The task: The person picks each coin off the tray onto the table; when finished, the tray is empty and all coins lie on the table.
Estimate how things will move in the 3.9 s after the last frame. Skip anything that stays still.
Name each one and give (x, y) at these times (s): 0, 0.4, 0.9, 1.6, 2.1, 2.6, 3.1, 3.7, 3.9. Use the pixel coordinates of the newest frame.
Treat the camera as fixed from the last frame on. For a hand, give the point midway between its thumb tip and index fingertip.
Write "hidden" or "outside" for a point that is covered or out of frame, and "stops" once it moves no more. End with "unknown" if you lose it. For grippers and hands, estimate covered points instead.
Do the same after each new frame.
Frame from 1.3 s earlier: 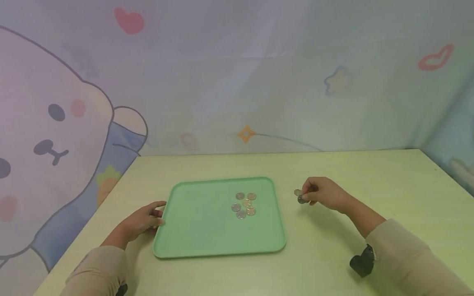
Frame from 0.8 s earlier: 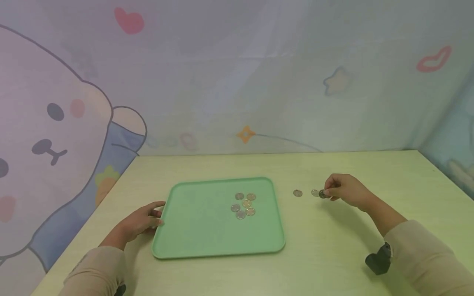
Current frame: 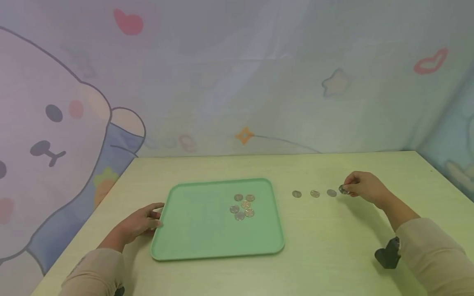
right hand: (335, 184) (337, 185) (340, 188) (341, 189) (339, 183) (320, 177) (302, 174) (276, 177) (269, 179)

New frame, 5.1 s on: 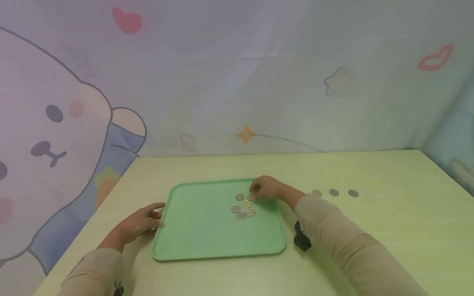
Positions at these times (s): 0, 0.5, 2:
copper-toned coin: (251, 198) (251, 198) (271, 190)
right hand: (249, 192) (249, 195) (266, 186)

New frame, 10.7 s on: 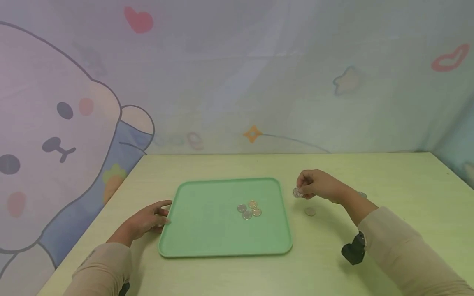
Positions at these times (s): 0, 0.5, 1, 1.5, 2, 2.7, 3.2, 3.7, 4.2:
silver coin: hidden (317, 197) (328, 209) (330, 210) (330, 209) (329, 210) (329, 210) (329, 210) hidden

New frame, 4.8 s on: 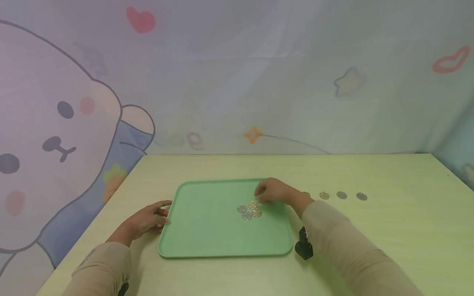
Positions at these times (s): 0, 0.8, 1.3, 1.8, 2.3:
gold coin: (253, 206) (253, 205) (253, 205) (256, 203) (264, 196)

